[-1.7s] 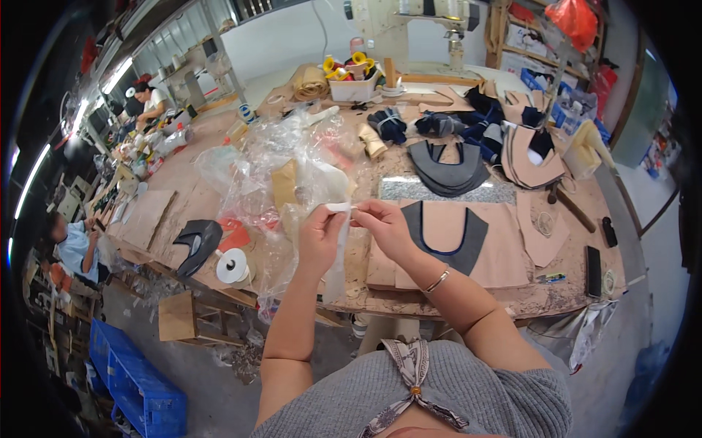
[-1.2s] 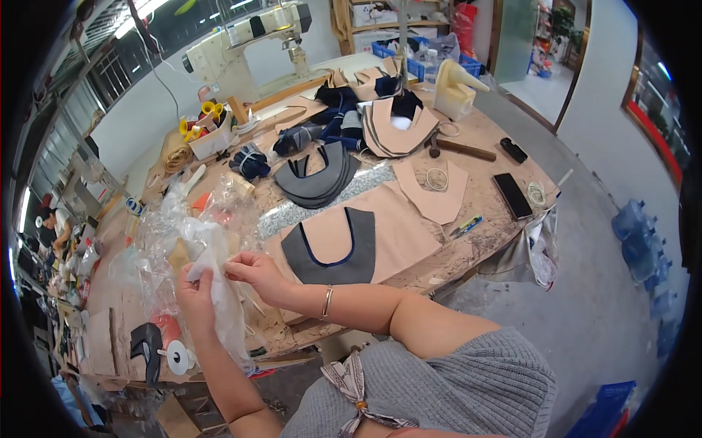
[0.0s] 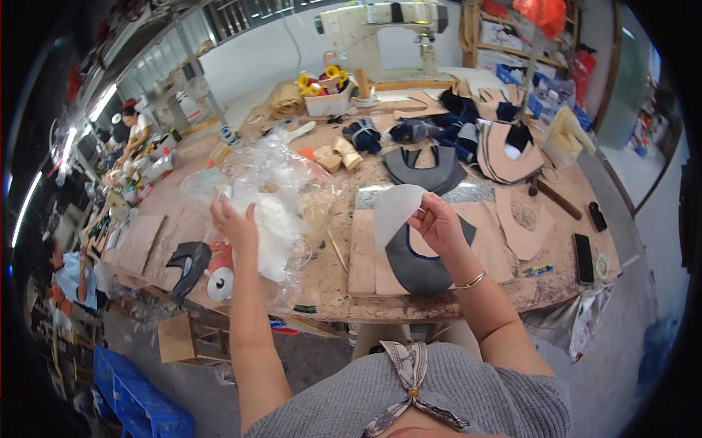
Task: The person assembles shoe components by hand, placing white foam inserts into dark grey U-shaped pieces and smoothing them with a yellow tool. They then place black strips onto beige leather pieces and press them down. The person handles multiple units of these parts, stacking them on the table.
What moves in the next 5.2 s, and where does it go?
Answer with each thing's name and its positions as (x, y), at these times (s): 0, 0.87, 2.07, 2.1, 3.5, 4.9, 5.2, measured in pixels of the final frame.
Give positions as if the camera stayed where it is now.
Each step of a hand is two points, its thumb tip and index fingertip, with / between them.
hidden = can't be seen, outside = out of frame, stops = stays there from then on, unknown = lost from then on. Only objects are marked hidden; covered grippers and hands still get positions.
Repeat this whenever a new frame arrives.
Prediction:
white crescent insert: (395, 208) (426, 278) (423, 269) stops
beige U-shaped leather piece: (526, 242) (526, 242) (526, 242) (526, 242) (528, 236) (528, 261) (466, 288)
left hand: (250, 206)/(230, 199) (397, 282)/(413, 261) (431, 309)/(426, 275) (433, 312)/(428, 276) (424, 305)/(418, 277) (516, 238)/(519, 228) (442, 264)/(451, 253)
right hand: (427, 193)/(418, 194) (441, 280)/(442, 278) (446, 266)/(453, 253) (450, 263)/(458, 247) (504, 234)/(508, 231) (536, 231)/(529, 231) (481, 296)/(468, 295)

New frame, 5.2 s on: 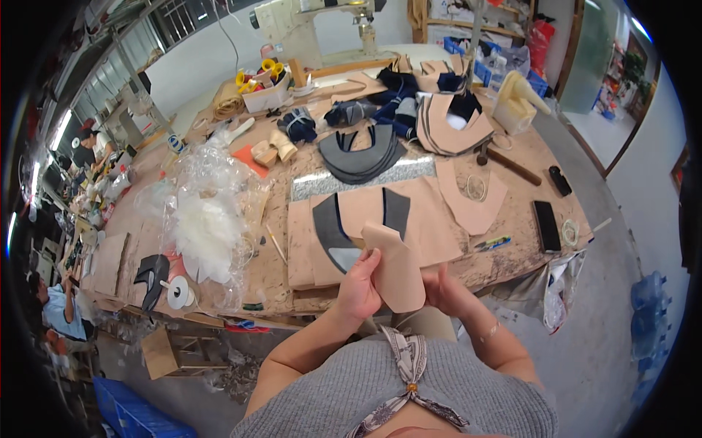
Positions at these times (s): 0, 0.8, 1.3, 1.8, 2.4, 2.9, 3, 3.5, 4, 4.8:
beige U-shaped leather piece: (397, 274) (361, 253) stops
left hand: (375, 249)/(384, 236) (342, 254)/(324, 228) (343, 256)/(325, 227) (323, 213)/(314, 190) (329, 229)/(316, 197) (324, 229)/(307, 189) (326, 227)/(308, 190) (324, 220)/(310, 189) (331, 222)/(311, 187) (370, 239)/(346, 210)
right hand: (424, 278)/(411, 278) (384, 246)/(391, 231) (385, 250)/(400, 239) (382, 250)/(396, 237) (383, 251)/(390, 231) stops

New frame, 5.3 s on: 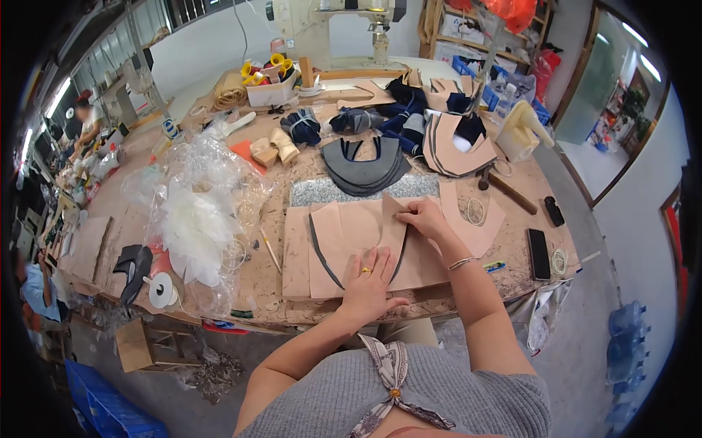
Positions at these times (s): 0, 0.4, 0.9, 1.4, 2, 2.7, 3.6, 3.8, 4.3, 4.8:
dark grey U-shaped piece: (331, 274) (331, 274) (331, 274) (331, 274) (350, 229) (371, 239) hidden hidden hidden hidden
beige U-shaped leather piece: (358, 263) (355, 266) (349, 265) (357, 266) (355, 223) (364, 212) (463, 162) stops
dark grey U-shaped piece: (364, 171) (364, 171) (364, 171) (364, 171) (364, 171) (364, 171) (357, 168) (358, 158) (361, 170) (370, 224)
left hand: (406, 302)/(391, 256) (407, 306)/(390, 255) (404, 310)/(388, 260) (405, 321)/(390, 277) (320, 253)/(322, 241) (378, 279)/(377, 265) (371, 278)/(372, 273) (372, 278)/(370, 273) (371, 278)/(368, 282) (371, 280)/(372, 275)
right hand: (398, 217)/(401, 217) (398, 218)/(403, 214) (367, 226)/(374, 200) (311, 271)/(312, 234) (408, 202)/(407, 188) (407, 209)/(396, 206) (357, 167)/(362, 164) (378, 139)/(381, 138) (348, 170)/(356, 163) (385, 239)/(388, 227)

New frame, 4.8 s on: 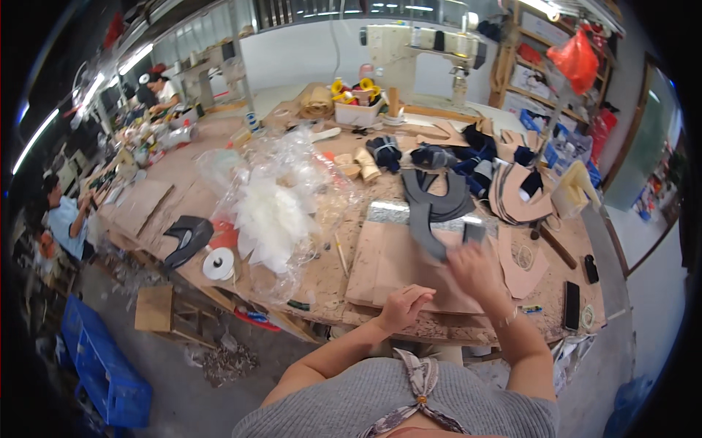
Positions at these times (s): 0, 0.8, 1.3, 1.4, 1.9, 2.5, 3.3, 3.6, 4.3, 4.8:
bunch of white inserts on clear plastic: (272, 222) (312, 223) (373, 217) (374, 218) (366, 224) (364, 231) (352, 232) (355, 235) (364, 229) (350, 237)
dark grey U-shaped piece: (441, 249) (454, 282) stops
left hand: (429, 299)/(431, 295) (302, 225)/(294, 212) (380, 262)/(381, 248) (382, 264)/(382, 250) (381, 267)/(380, 250) (372, 267)/(370, 252) (367, 274)/(354, 254) (359, 270)/(350, 255) (367, 271)/(361, 263) (347, 265)/(340, 252)
right hand: (448, 266)/(454, 256) (378, 277)/(378, 267) (394, 269)/(395, 252) (396, 271)/(396, 254) (392, 271)/(394, 253) (401, 254)/(400, 251) (379, 263)/(377, 264) (383, 260)/(382, 262) (378, 272)/(373, 273) (391, 263)/(388, 265)

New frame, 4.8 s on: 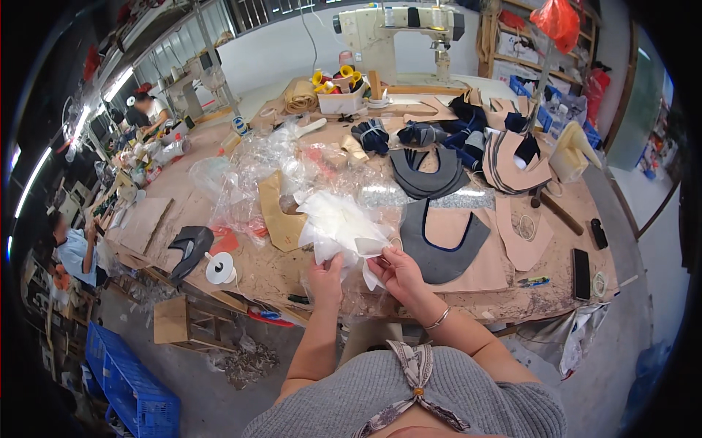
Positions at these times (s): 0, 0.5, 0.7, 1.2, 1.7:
bunch of white inserts on clear plastic: (340, 227) (339, 236) (345, 243) (259, 230) (262, 246)
white crescent insert: (371, 272) (360, 282) (372, 278) (480, 222) (425, 282)
left hand: (341, 255)/(332, 243) (352, 267)/(342, 256) (351, 267)/(340, 255) (263, 236)/(240, 234) (419, 269)/(422, 262)
right hand: (384, 248)/(381, 250) (382, 257)/(381, 259) (400, 253)/(397, 254) (503, 220)/(501, 222) (450, 293)/(450, 288)

